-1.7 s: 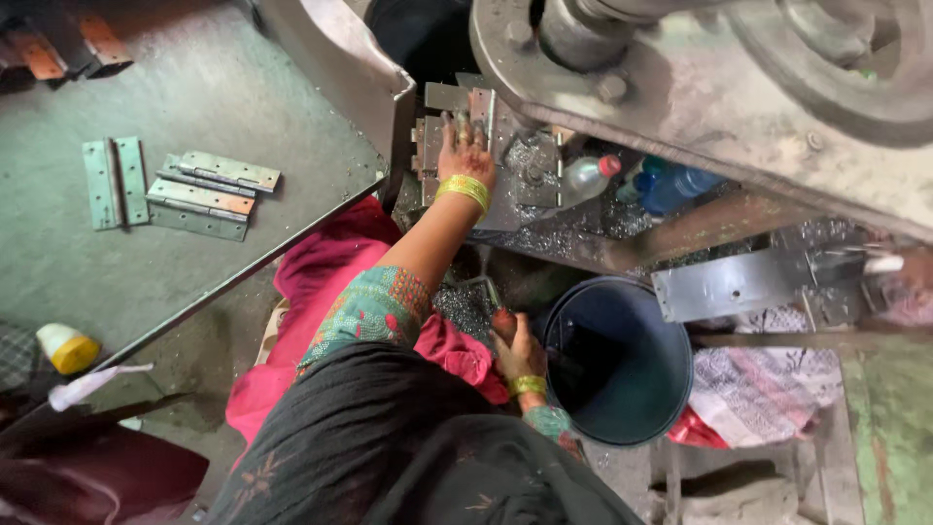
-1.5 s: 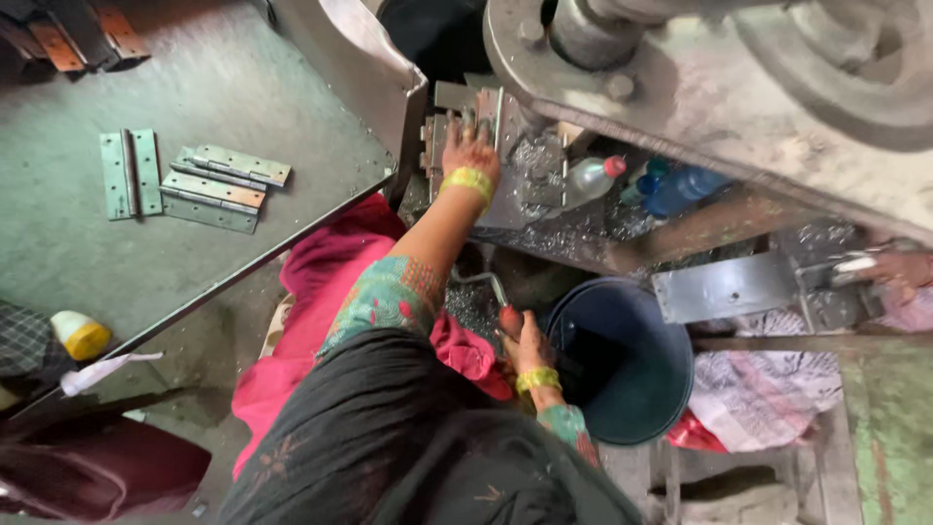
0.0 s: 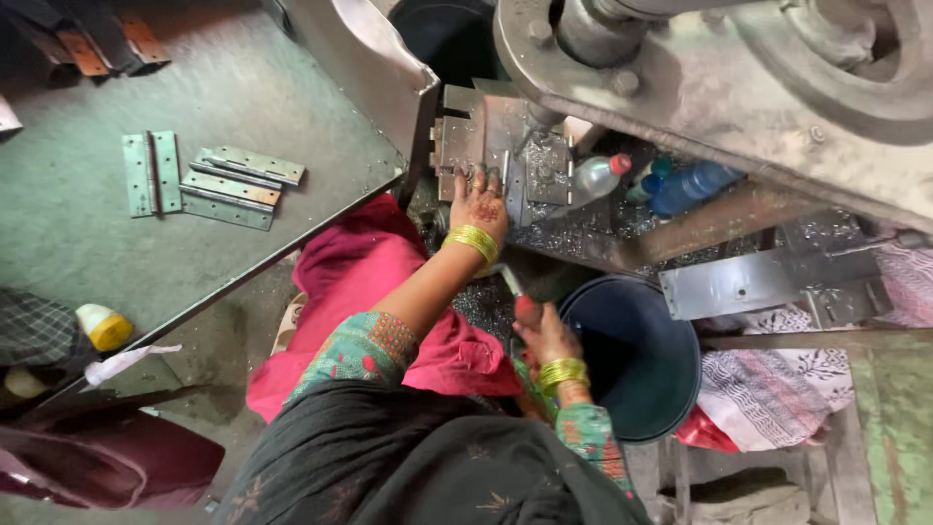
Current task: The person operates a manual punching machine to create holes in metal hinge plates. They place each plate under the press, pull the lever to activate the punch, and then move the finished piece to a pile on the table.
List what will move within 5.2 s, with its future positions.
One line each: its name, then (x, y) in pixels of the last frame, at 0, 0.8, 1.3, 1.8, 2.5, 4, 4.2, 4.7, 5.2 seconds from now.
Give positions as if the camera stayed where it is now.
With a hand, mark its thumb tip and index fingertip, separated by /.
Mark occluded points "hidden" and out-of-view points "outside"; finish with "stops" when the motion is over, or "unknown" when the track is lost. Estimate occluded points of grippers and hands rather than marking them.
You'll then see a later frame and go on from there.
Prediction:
steel butt hinge: (504, 175) (503, 170) (501, 159) (503, 138) (504, 120) stops
steel butt hinge: (152, 174) (152, 174) (152, 174) (152, 174) (152, 174) (218, 200) (231, 218) (228, 233) (204, 235)
left hand: (494, 215)/(496, 191) (500, 198)/(503, 172) (502, 197)/(498, 182) (495, 189)/(488, 167) (494, 159)/(490, 133) (226, 180)/(207, 150) (223, 205)/(215, 184) (218, 214)/(199, 184) (198, 219)/(177, 206)

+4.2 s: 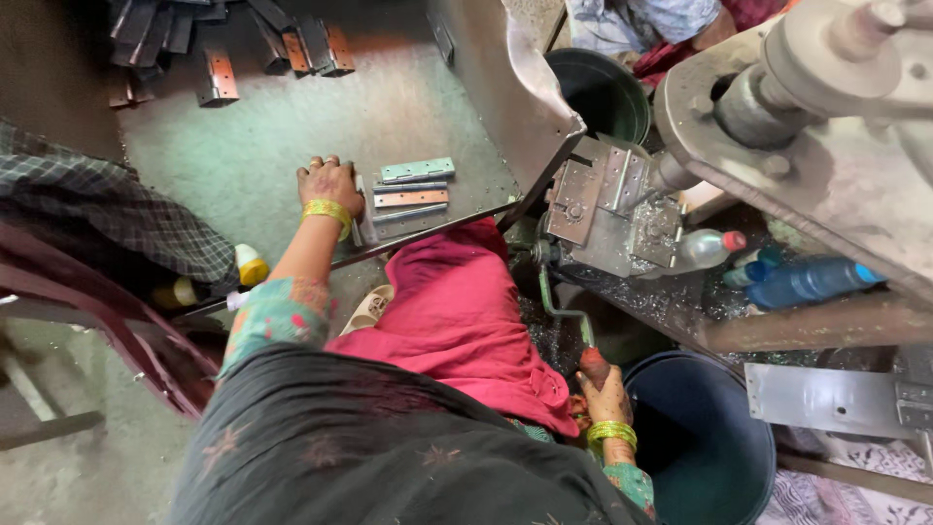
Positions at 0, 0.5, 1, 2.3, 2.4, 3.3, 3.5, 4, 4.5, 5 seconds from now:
crank lever with red handle: (592, 362) (589, 361) (579, 362) hidden hidden (575, 369) stops
steel butt hinge: (359, 209) (353, 221) (334, 218) (599, 247) (599, 247) (600, 231) (598, 231) (605, 217) (607, 207) (608, 186)
left hand: (353, 197)/(351, 177) (347, 203)/(340, 175) (331, 203)/(318, 189) (550, 337)/(578, 345) (552, 353)/(579, 360) (584, 260)/(589, 235) (581, 254)/(581, 244) (590, 246)/(590, 223) (588, 244)/(583, 230) (587, 216)/(585, 202)
right hand: (579, 375)/(605, 369) (575, 372)/(604, 364) (566, 375)/(593, 367) (562, 344)/(579, 333) (568, 351)/(583, 345) (563, 383)/(591, 376) (561, 385)/(596, 371) (575, 390)/(606, 381) (574, 403)/(610, 386) (574, 405)/(608, 388)

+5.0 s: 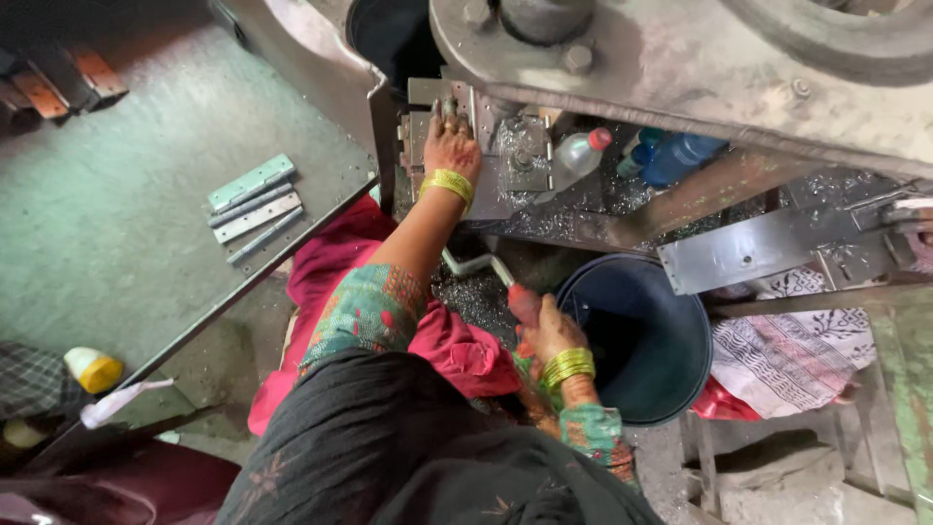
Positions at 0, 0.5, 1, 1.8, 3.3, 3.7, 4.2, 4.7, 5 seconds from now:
steel butt hinge: (471, 117) (476, 159) (493, 145) (482, 164) (472, 111) stops
steel butt hinge: (251, 187) (251, 187) (251, 187) (251, 187) (251, 187) (261, 175) (277, 190) (462, 227) (481, 202)
left hand: (466, 154)/(461, 139) (473, 192)/(472, 172) (496, 184)/(492, 167) (482, 196)/(473, 191) (427, 170)/(424, 146) (276, 199)/(243, 160) (285, 189)/(291, 178) (455, 254)/(464, 230) (463, 218)/(465, 195)
right hand: (526, 339)/(552, 310) (518, 323)/(539, 297) (517, 324)/(534, 306) (510, 329)/(536, 302) (519, 323)/(544, 293) (524, 327)/(544, 305) (477, 282)/(494, 246) (470, 282)/(476, 248) (510, 255)/(518, 232)

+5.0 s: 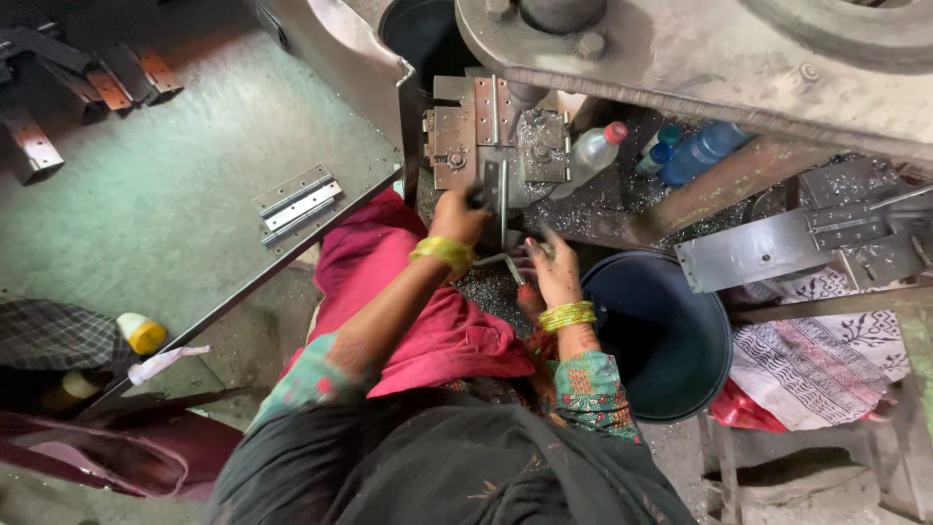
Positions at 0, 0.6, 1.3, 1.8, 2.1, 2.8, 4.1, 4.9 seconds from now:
crank lever with red handle: (528, 299) (539, 283) (531, 305) (539, 296) (530, 304) (535, 299) (534, 294) (534, 303)
steel butt hinge: (501, 197) (500, 177) (501, 171) (500, 153) (498, 150) (497, 128) (512, 143) (500, 160)
left hand: (484, 215)/(486, 193) (498, 215)/(497, 197) (501, 206)/(497, 187) (500, 196)/(499, 169) (502, 187)/(495, 170) (499, 175)/(488, 175) (516, 186)/(516, 167) (498, 196)/(494, 181)
right hand: (528, 253)/(537, 232) (536, 310)/(558, 273) (528, 329)/(550, 294) (534, 331)/(555, 298) (523, 330)/(545, 295) (536, 330)/(552, 306) (525, 314)/(550, 280) (534, 326)/(559, 291)

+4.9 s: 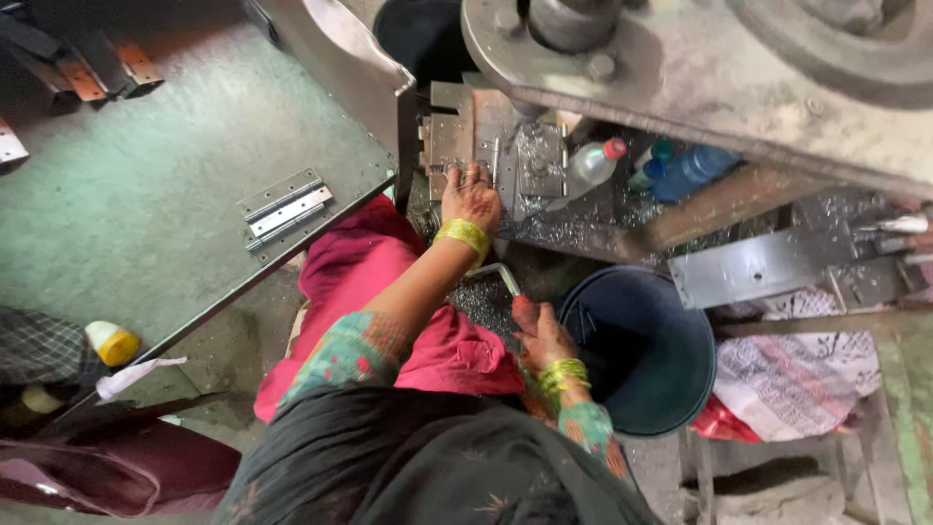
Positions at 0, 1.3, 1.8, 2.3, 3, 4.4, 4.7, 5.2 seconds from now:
steel butt hinge: (494, 168) (499, 117) (499, 117) (499, 117) (496, 107) hidden hidden hidden
steel butt hinge: (287, 204) (287, 204) (285, 190) (463, 178) (499, 175) (493, 123) (493, 120) (502, 179)
left hand: (490, 203)/(487, 187) (472, 160)/(468, 149) (274, 202)/(266, 184) (446, 205)/(453, 165) (492, 205)/(492, 187) (494, 162)/(487, 146) (489, 155)/(484, 129) (518, 217)/(522, 198)

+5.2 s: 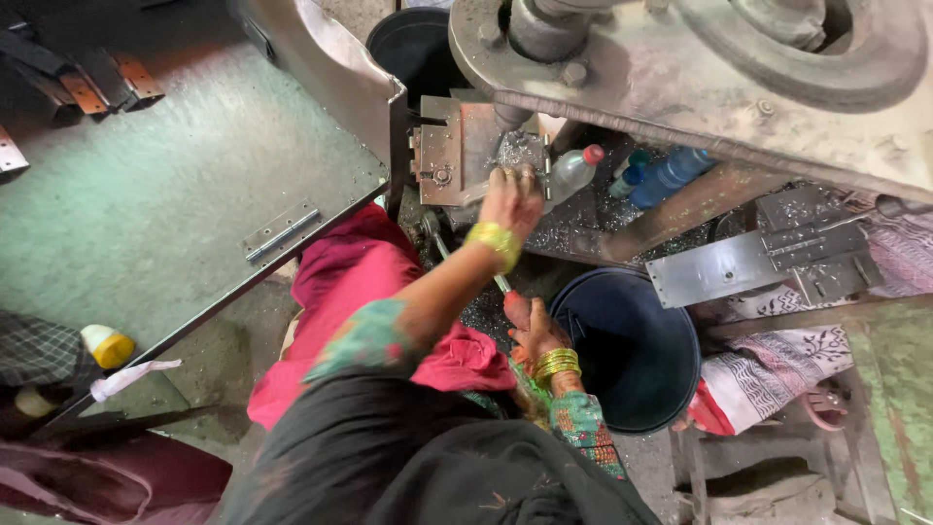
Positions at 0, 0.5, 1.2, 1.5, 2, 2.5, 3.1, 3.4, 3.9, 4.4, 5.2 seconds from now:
steel butt hinge: (488, 187) (485, 189) (481, 164) (483, 152) (482, 144) (479, 129) stops
steel butt hinge: (283, 235) (283, 235) (283, 235) (283, 235) (283, 235) (283, 235) (276, 233) (272, 222) (270, 209) (288, 201) (481, 188)
left hand: (504, 225)/(508, 207) (496, 228)/(481, 212) (481, 210)/(473, 216) (488, 193)/(477, 200) (481, 193)/(480, 172) (470, 174)/(465, 154) (303, 228)/(286, 198) (281, 224)/(272, 206) (284, 215)/(271, 201) (300, 203)/(292, 190) (482, 217)/(477, 200)
right hand: (515, 331)/(537, 297) (530, 326)/(539, 302) (517, 341)/(540, 311) (521, 339)/(541, 309) (511, 344)/(533, 316) (511, 345)/(535, 311) (510, 337)/(532, 302) (523, 337)/(544, 309) (510, 332)/(533, 306) (503, 335)/(526, 308) (520, 333)/(540, 311)

